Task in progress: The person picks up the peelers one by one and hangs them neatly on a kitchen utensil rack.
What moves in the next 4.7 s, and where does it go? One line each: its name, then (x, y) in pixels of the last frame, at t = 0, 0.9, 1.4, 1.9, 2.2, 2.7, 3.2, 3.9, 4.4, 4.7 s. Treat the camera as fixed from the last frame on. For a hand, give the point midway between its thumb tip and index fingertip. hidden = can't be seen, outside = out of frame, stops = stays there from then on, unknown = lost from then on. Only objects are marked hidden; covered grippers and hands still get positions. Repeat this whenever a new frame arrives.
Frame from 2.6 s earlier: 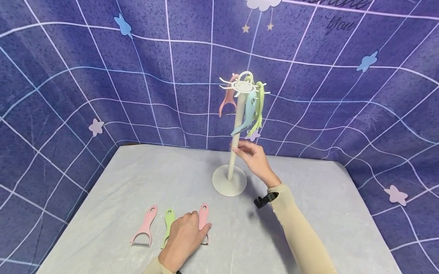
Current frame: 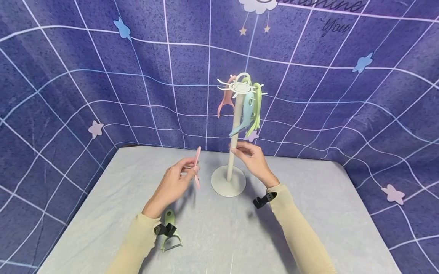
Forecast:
pink peeler: (197, 165) (205, 117) (211, 98) (215, 98) (217, 100) stops
left hand: (194, 164) (201, 114) (206, 96) (211, 95) (212, 98) (213, 101) (213, 104) (206, 107) (190, 141) (180, 162)

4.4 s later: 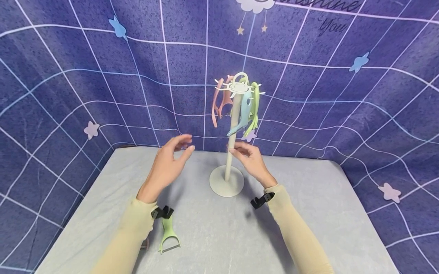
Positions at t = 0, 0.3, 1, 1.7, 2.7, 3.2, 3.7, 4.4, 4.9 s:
green peeler: (169, 232) (169, 232) (169, 232) (169, 232) (171, 231) (170, 229) (170, 225) (177, 200) (181, 186)
left hand: (187, 141) (177, 162) (169, 197) (166, 216) (165, 225) (163, 224) (164, 220) (170, 201) (178, 184)

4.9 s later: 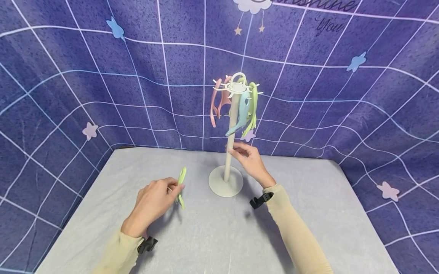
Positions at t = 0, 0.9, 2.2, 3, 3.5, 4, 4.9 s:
green peeler: (180, 186) (187, 155) (208, 107) (215, 108) stops
left hand: (177, 184) (183, 152) (205, 107) (212, 109) (213, 110) (212, 113) (194, 143)

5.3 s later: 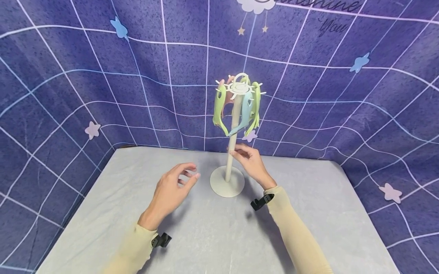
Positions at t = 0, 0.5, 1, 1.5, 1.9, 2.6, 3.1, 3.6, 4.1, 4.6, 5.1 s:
pink peeler: (149, 236) (149, 236) (149, 236) (149, 236) (150, 225) (152, 225) (155, 224) (161, 219) (175, 204) (190, 175) (199, 156)
left hand: (193, 171) (185, 190) (167, 198) (149, 213) (143, 224) (141, 227) (142, 224) (145, 218) (158, 204) (181, 176) (195, 156)

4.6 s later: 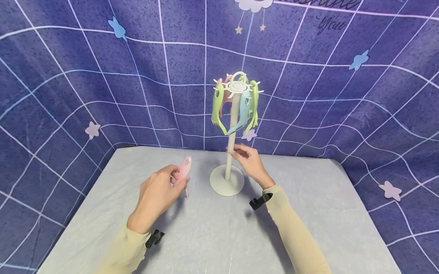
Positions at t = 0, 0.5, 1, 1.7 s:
pink peeler: (183, 175) (195, 156) (210, 138) (221, 116)
left hand: (180, 175) (194, 155) (209, 139) (218, 116)

